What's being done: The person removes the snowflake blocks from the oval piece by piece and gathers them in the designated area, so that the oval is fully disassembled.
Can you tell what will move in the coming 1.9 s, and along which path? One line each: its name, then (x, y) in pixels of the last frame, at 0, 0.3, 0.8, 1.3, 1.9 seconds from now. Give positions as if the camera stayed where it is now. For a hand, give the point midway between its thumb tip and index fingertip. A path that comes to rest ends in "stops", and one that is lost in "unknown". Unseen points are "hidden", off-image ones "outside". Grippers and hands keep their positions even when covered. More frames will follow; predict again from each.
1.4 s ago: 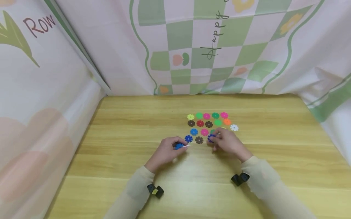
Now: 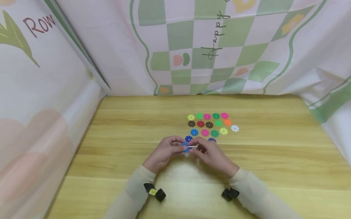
white snowflake block: (192, 147) (194, 149) (205, 142) (224, 140) (223, 139)
right hand: (196, 150) (195, 152) (209, 144) (230, 140) (231, 140)

